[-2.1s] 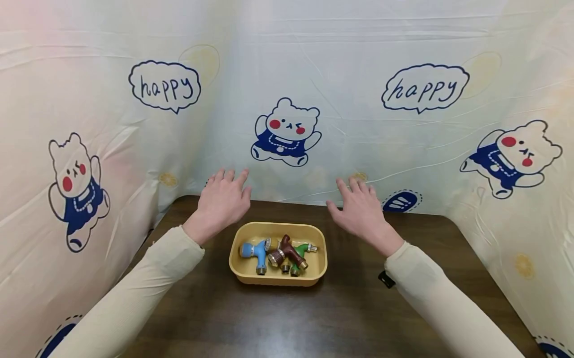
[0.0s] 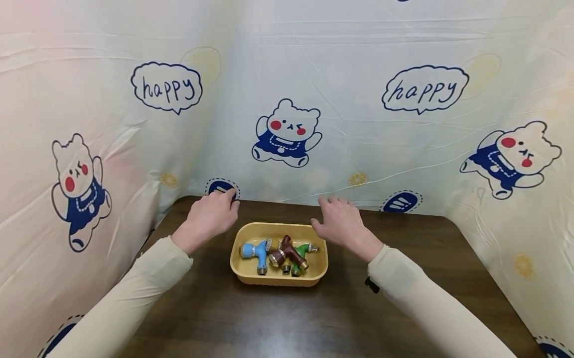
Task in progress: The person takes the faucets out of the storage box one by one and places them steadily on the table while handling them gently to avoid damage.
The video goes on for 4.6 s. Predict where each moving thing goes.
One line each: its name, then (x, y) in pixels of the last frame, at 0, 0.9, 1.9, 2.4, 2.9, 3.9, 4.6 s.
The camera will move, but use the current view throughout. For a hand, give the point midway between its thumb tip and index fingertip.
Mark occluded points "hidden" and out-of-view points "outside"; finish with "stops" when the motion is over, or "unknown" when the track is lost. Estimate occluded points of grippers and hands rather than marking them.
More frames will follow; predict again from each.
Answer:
left hand: (227, 197) (222, 222) (226, 245) (227, 251) stops
right hand: (308, 212) (307, 230) (299, 238) (298, 240) (298, 242) (295, 243) (293, 245)

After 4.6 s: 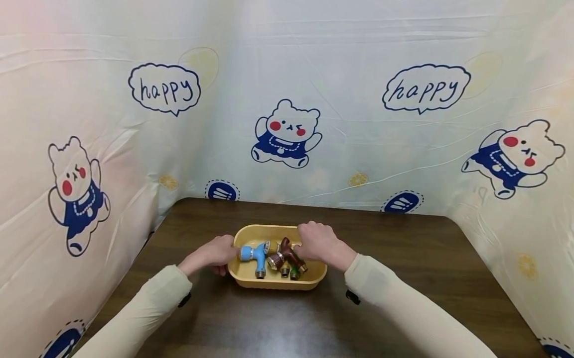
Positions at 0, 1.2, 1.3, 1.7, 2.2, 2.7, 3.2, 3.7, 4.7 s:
right hand: (293, 247) (285, 255) (286, 255) (284, 259) stops

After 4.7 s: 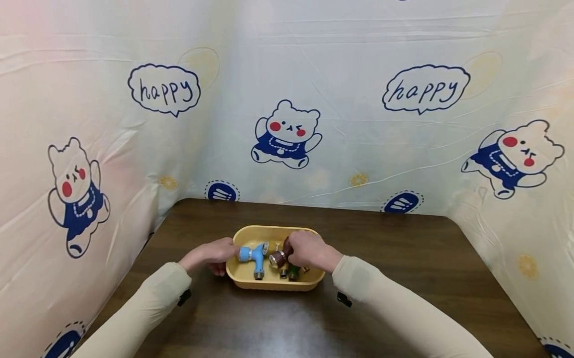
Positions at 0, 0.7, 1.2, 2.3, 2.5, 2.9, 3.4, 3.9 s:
brown faucet: (288, 254) (291, 251) (293, 249) (303, 242) (304, 241) (309, 239) (314, 238) (322, 237)
right hand: (281, 258) (284, 255) (289, 253) (295, 246) (296, 245) (299, 243) (307, 241) (318, 240)

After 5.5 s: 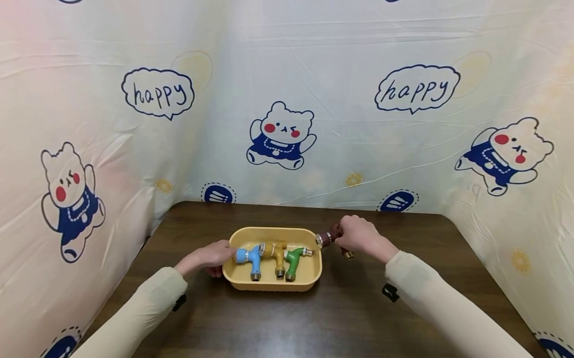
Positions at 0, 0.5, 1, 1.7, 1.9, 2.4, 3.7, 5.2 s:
brown faucet: (335, 237) (340, 237) (345, 238) (348, 240) stops
right hand: (332, 244) (338, 243) (342, 244) stops

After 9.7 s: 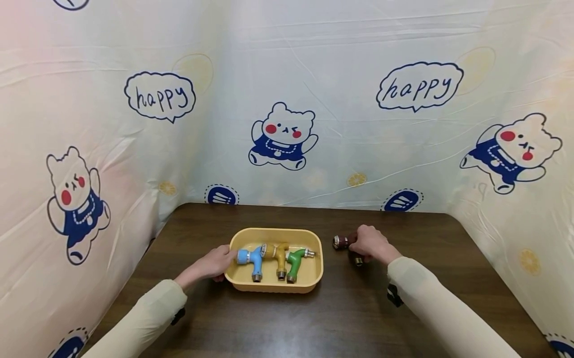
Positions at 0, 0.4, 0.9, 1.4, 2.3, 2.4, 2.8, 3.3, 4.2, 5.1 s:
right hand: (345, 249) (349, 250) (350, 248) (349, 246) (345, 238) (343, 238) (338, 239) (326, 239) (308, 242) (298, 247)

